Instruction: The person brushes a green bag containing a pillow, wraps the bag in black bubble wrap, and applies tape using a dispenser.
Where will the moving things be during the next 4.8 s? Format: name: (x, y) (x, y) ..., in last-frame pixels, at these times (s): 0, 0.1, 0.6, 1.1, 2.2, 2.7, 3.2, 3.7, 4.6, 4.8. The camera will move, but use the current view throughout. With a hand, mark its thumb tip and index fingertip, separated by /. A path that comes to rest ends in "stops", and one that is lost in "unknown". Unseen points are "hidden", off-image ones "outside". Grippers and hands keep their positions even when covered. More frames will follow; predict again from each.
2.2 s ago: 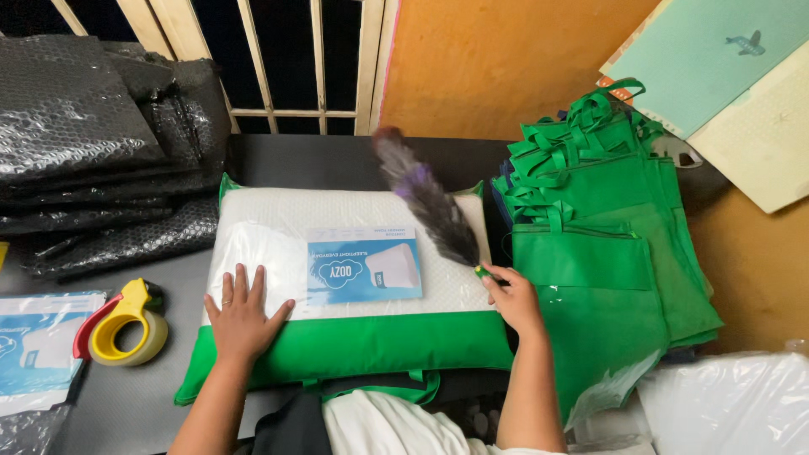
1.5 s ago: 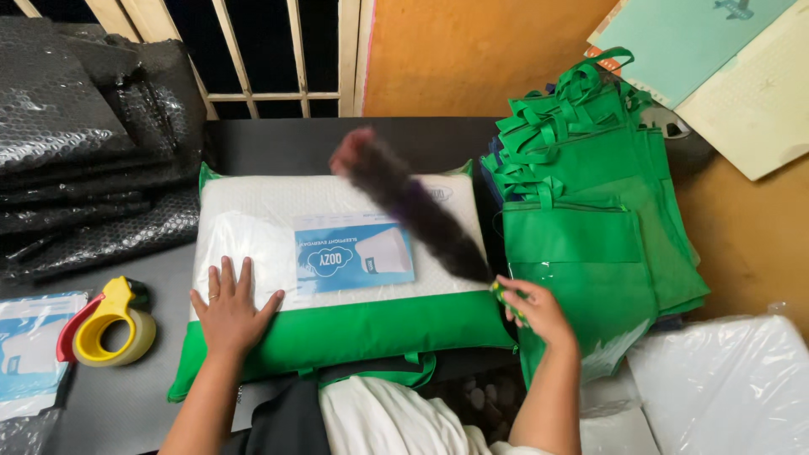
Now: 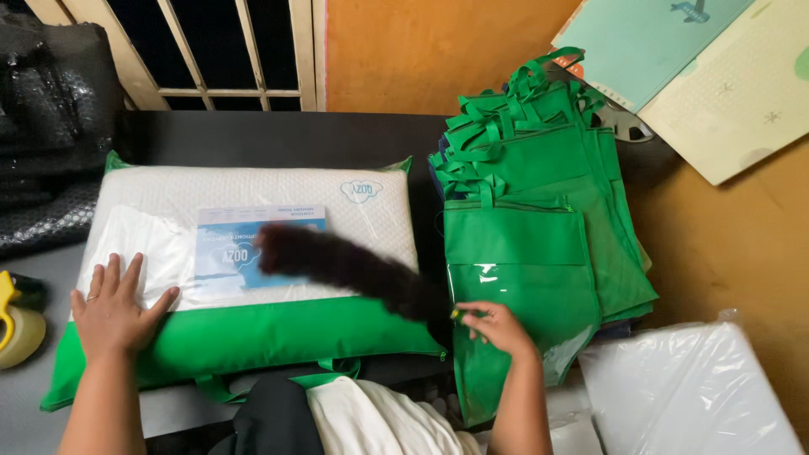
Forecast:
green bag containing a pillow: (250, 272) (250, 272) (257, 271) (261, 264) (260, 227) (259, 215) (257, 211) (251, 214) (276, 209) (255, 217)
feather duster: (367, 273) (427, 221) (564, 209) (556, 211) (556, 211) (556, 211) (560, 209) (369, 145) (172, 285) (229, 181)
left hand: (175, 292)/(138, 256) (176, 293)/(139, 257) (81, 314)/(53, 315) (100, 344)/(94, 353) (128, 308)/(84, 277) (124, 289)/(92, 287) (119, 300)/(94, 288) (121, 296)/(98, 291) (157, 324)/(165, 328) (138, 307)/(114, 288)
right hand: (464, 319)/(457, 306) (489, 294)/(489, 280) (537, 283)/(568, 271) (424, 311)/(422, 302) (406, 273)/(432, 257) (417, 267)/(432, 264) (534, 280)/(571, 277) (434, 246)/(432, 237) (306, 279)/(299, 266) (312, 250)/(312, 235)

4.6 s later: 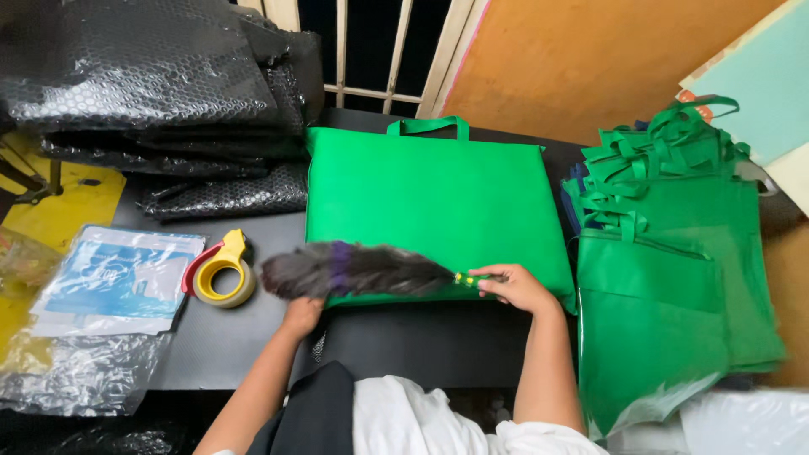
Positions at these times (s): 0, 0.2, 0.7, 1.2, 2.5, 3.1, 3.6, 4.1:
green bag containing a pillow: (432, 215) (434, 222) (431, 221) (422, 220) (420, 221) (417, 228) stops
feather duster: (377, 272) (423, 189) (363, 246) (412, 280) (432, 257) (486, 210) (594, 213) (522, 245)
left hand: (324, 299)/(324, 303) (333, 284)/(307, 263) (326, 289)/(305, 265) (311, 295)/(293, 283) (312, 296)/(291, 287) stops
right hand: (480, 285)/(471, 273) (478, 259)/(478, 246) (464, 290)/(459, 275) (522, 296)/(511, 284) (540, 285)/(529, 274) (568, 276)/(561, 263) (621, 286)/(620, 277) (605, 303)/(598, 293)

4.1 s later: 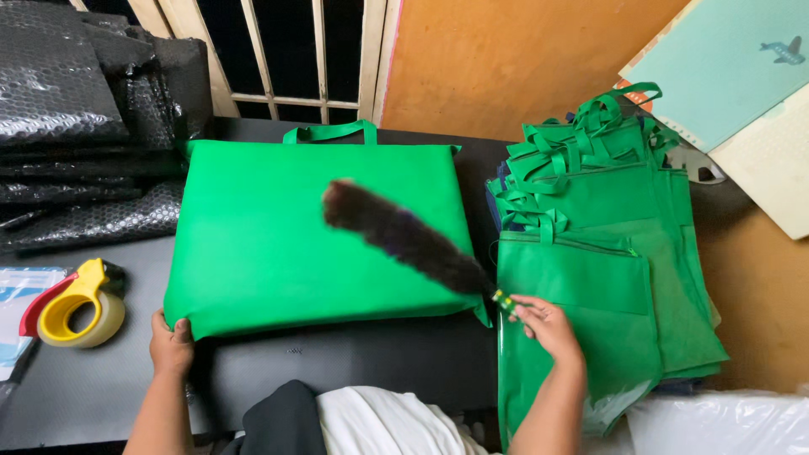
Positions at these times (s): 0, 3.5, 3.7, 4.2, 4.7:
feather duster: (423, 249) (581, 238) stops
yellow and red tape dispenser: (76, 307) (76, 307) (76, 307) (95, 306) outside
right hand: (517, 308)/(512, 297) (435, 299)/(441, 243) (356, 277)/(375, 235) (360, 287)/(378, 248) (363, 287)/(381, 250)

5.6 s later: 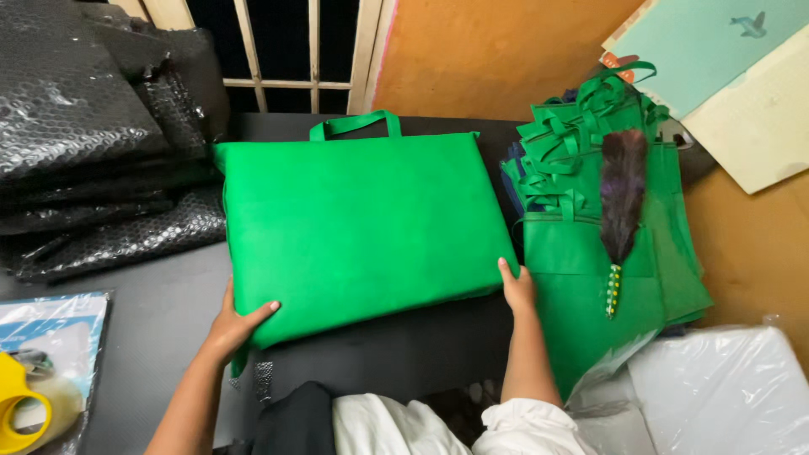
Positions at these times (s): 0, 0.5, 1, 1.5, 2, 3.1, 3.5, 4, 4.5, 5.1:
green bag containing a pillow: (364, 233) (417, 278) (407, 291) stops
black bubble wrap sheet: (69, 91) (69, 91) outside (78, 186) (99, 253) (63, 321) (93, 332) (90, 330) (47, 397) (22, 363)
left hand: (285, 300)/(235, 276) (313, 359)/(272, 316) (112, 189)/(120, 181) (117, 329)/(96, 335) (216, 366)/(175, 339) outside (122, 446)/(117, 441) (98, 435)/(117, 408) outside (141, 416)/(84, 363)
right hand: (500, 258)/(514, 265) (545, 319)/(555, 319) (446, 302)/(454, 275) (447, 301)/(454, 274) (340, 302)/(338, 278) (228, 352)/(218, 350) (255, 328)/(223, 306) (203, 391)/(195, 386) (322, 253)/(322, 243) (254, 327)/(256, 305)

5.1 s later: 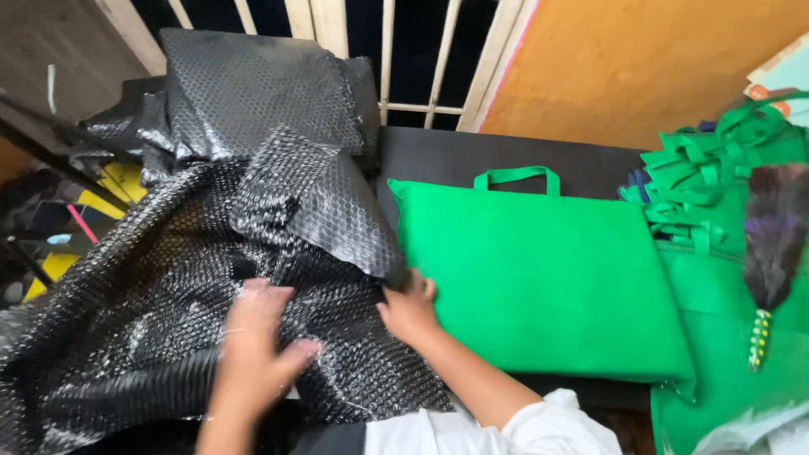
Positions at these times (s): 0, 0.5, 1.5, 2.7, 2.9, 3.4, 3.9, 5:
green bag containing a pillow: (537, 281) (537, 281) (572, 282) (729, 291) (729, 291) (729, 291) (729, 291) (723, 295)
black bubble wrap sheet: (221, 297) (260, 248) (369, 259) (273, 288) (271, 294) (333, 290) (346, 289) (397, 275)
left hand: (312, 347)/(282, 296) (327, 352)/(326, 304) (431, 347)/(416, 326) (365, 350)/(340, 334) (403, 341)/(398, 327) (371, 355)/(345, 331) (313, 383)/(306, 367) (625, 284)/(573, 284)
right hand: (380, 304)/(382, 286) (489, 313)/(494, 291) (776, 351)/(761, 362) (600, 306)/(602, 278) (482, 316)/(478, 279) (550, 270)/(550, 268) (492, 311)/(492, 274) outside

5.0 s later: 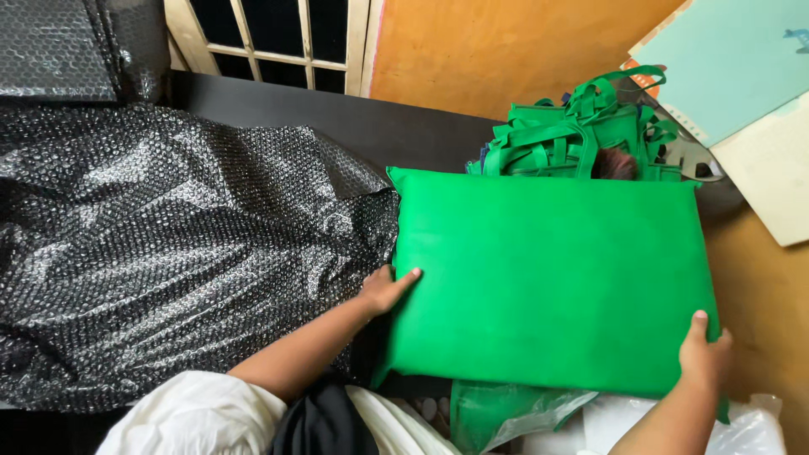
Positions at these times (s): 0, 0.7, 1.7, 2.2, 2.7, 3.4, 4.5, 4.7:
green bag containing a pillow: (550, 281) (568, 255) (145, 276) (205, 280) (400, 284) (402, 285) (380, 275) (332, 273)
black bubble wrap sheet: (177, 259) (177, 259) outside outside (215, 288) (219, 266) outside outside
left hand: (421, 270)/(390, 267) (372, 271)/(362, 235) outside (61, 309)/(31, 293) (277, 293)/(246, 270) (206, 195)/(203, 176) (226, 296)/(223, 275) (161, 296)/(167, 274)
right hand: (703, 312)/(724, 328) (766, 332)/(756, 340) (388, 261)/(427, 268) (428, 257)/(429, 257) (649, 299)/(670, 306) (340, 276)/(348, 245) (555, 294)/(556, 308) (514, 294)/(516, 307)

